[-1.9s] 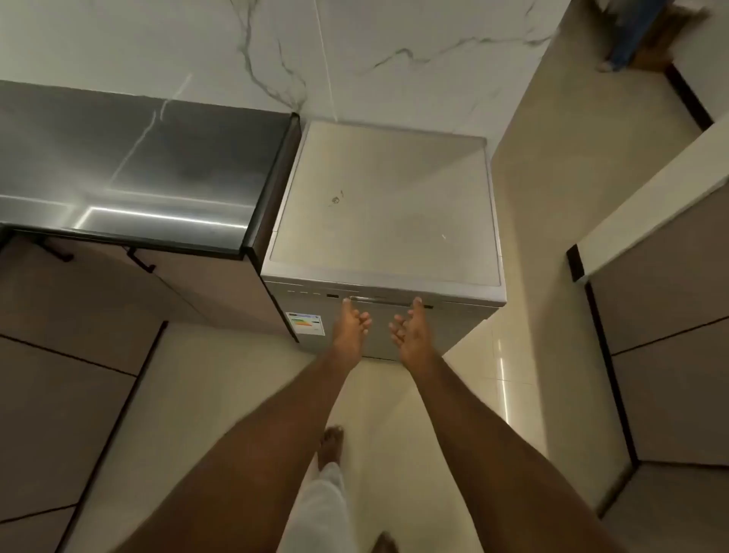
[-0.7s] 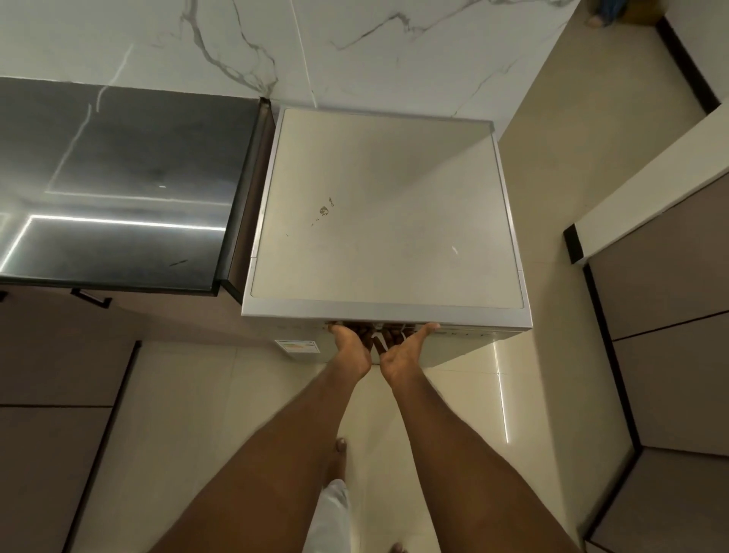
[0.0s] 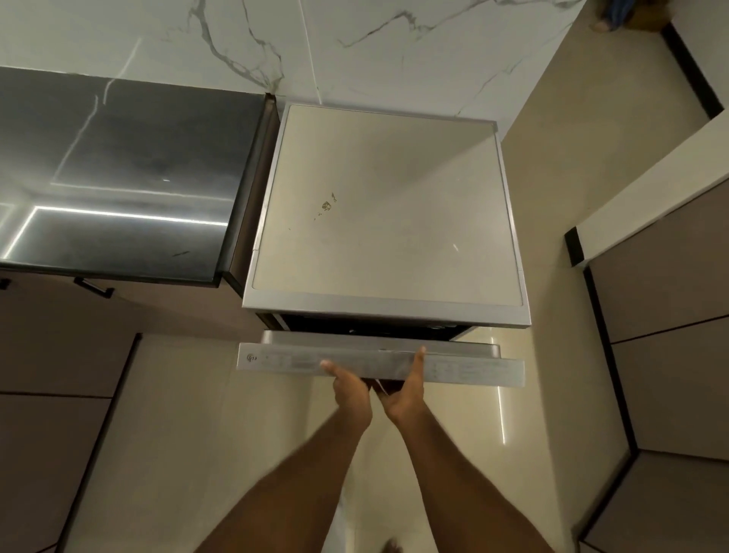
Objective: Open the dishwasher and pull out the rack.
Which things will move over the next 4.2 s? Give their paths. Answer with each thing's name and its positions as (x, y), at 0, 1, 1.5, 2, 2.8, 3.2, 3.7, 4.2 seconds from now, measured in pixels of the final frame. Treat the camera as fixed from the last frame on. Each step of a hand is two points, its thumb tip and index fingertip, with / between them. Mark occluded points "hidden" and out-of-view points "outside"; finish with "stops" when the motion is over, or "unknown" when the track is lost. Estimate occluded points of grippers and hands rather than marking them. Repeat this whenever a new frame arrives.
silver dishwasher door: (380, 359) (373, 376) (372, 395) (366, 445) (361, 447) (361, 431) (361, 426) (361, 433)
left hand: (325, 360)/(355, 373) (331, 369)/(326, 373) (339, 405)/(323, 409) (330, 506)/(322, 489) outside/(318, 528) outside/(321, 522) outside/(323, 519) (325, 538)/(321, 507)
right hand: (415, 344)/(390, 361) (405, 374)/(417, 388) (407, 408)/(416, 414) (388, 499)/(394, 483) outside/(382, 525) outside/(376, 518) outside/(375, 516) (367, 534)/(382, 502)

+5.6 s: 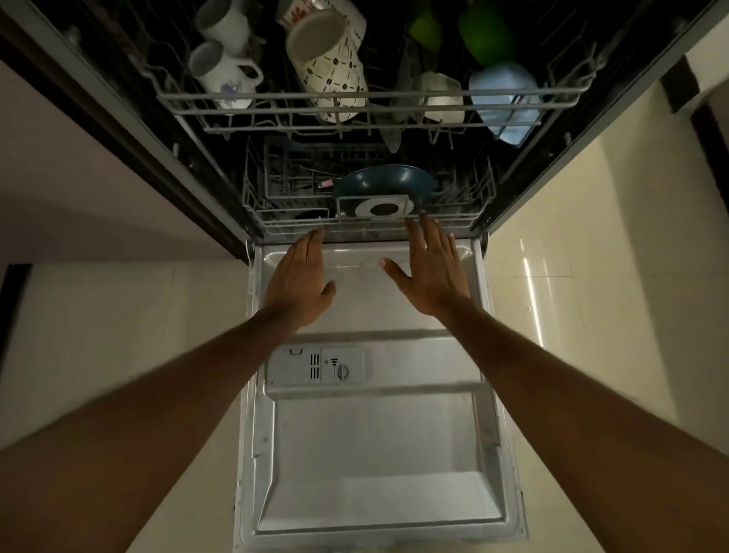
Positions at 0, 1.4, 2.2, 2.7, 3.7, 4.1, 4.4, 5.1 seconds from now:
wire dish rack with plates and cutlery: (368, 188) (365, 193) (363, 190) (369, 202) (372, 258) (370, 275) (370, 309) (377, 339)
left hand: (335, 281)/(316, 226) (341, 230)/(347, 239) (286, 262)/(275, 236) (297, 296)/(275, 282) (287, 388)/(269, 379) (290, 412)/(269, 397) (270, 469)/(254, 451) (267, 516)/(259, 502)
right hand: (383, 257)/(412, 216) (396, 223)/(387, 237) (421, 271)/(427, 241) (439, 287)/(439, 283) (448, 372)/(453, 368) (452, 407)/(447, 400) (452, 446)/(445, 440) (465, 488)/(455, 486)

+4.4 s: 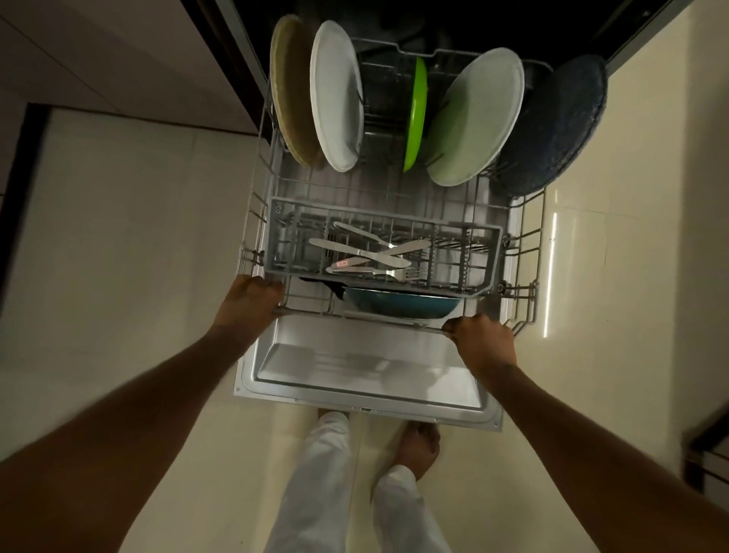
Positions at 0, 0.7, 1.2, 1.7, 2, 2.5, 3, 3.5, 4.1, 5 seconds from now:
wire dish rack with plates and cutlery: (393, 196) (396, 224) (392, 224) (391, 242) stops
left hand: (275, 323)/(262, 303) (268, 360)/(262, 347) (281, 371)/(268, 332) (277, 353)/(275, 303) (289, 187)/(284, 125) outside outside outside (414, 31)/(311, 55) (395, 185)/(297, 203)
right hand: (452, 330)/(446, 326) (456, 370)/(445, 369) (442, 388)/(460, 350) (478, 339)/(497, 305) (550, 165)/(575, 99) outside outside (488, 20)/(513, 44) (480, 92)/(526, 109) (470, 212)/(513, 229)

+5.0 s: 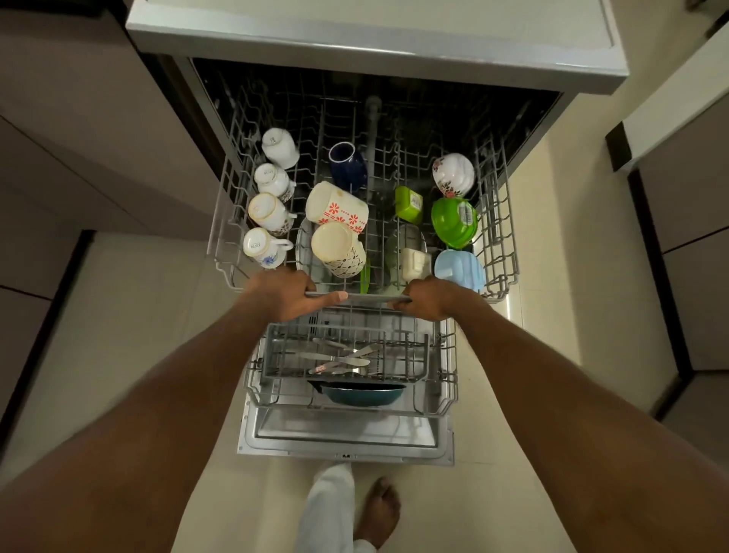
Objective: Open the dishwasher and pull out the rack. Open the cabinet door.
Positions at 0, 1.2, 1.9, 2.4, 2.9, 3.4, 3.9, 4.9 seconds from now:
wire dish rack with cups and bowls: (367, 200) (349, 310) (343, 385) hidden hidden hidden hidden hidden
left hand: (346, 299)/(298, 307) (326, 418)/(292, 402) (324, 417)/(282, 402) (196, 457)/(178, 379) unknown
right hand: (389, 305)/(414, 313) (376, 412)/(403, 420) (383, 411)/(402, 378) (432, 463)/(480, 364) unknown

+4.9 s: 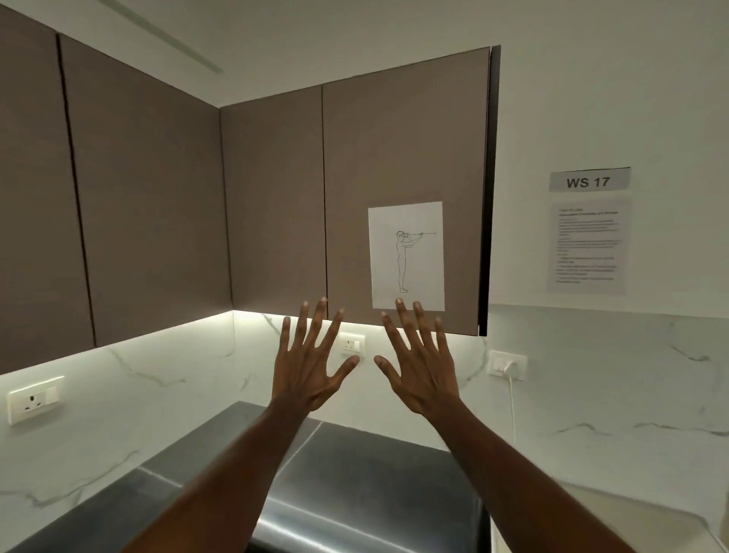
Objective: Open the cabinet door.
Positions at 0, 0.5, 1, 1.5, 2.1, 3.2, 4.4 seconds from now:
brown cabinet door with paper drawing: (403, 194) (403, 194) (403, 194) (396, 195) (378, 197) (406, 153) (516, 179)
left hand: (355, 360)/(338, 315) (346, 312)/(335, 281) (325, 301)/(321, 278) (332, 300)/(328, 278) (328, 265)/(329, 269) (385, 316)/(379, 309) (556, 344)/(543, 300)
right hand: (377, 357)/(391, 315) (350, 322)/(362, 287) (342, 330)/(344, 288) (342, 306)/(333, 279) (328, 330)/(322, 294) (365, 267)/(392, 248) (566, 279)/(593, 279)

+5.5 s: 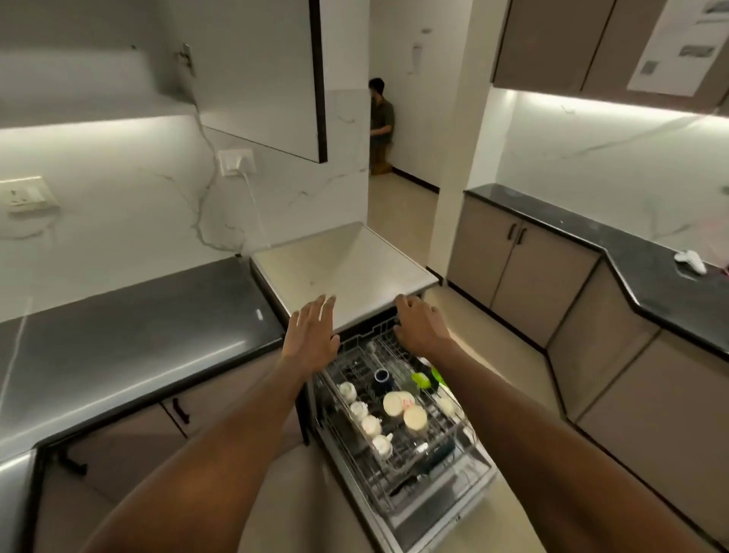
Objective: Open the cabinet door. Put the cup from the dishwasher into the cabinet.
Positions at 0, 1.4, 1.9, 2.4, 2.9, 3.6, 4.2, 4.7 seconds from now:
white mug with red flowers: (398, 402) (398, 402) (404, 400) (401, 384) (418, 317) (328, 284) (59, 194) outside
cream mug with black lattice pattern: (416, 420) (416, 420) (413, 417) (424, 401) (455, 327) (392, 288) (192, 192) (7, 8)
left hand: (337, 336)/(330, 297) (398, 388)/(397, 368) (395, 416)/(404, 392) (408, 396)/(401, 371) (431, 328)/(417, 303) (349, 285)/(324, 263) (93, 195)/(33, 163) outside
right hand: (397, 327)/(400, 305) (428, 409)/(433, 391) (405, 427)/(420, 406) (415, 411)/(433, 391) (445, 339)/(458, 317) (390, 299)/(386, 274) (186, 205)/(180, 186) outside

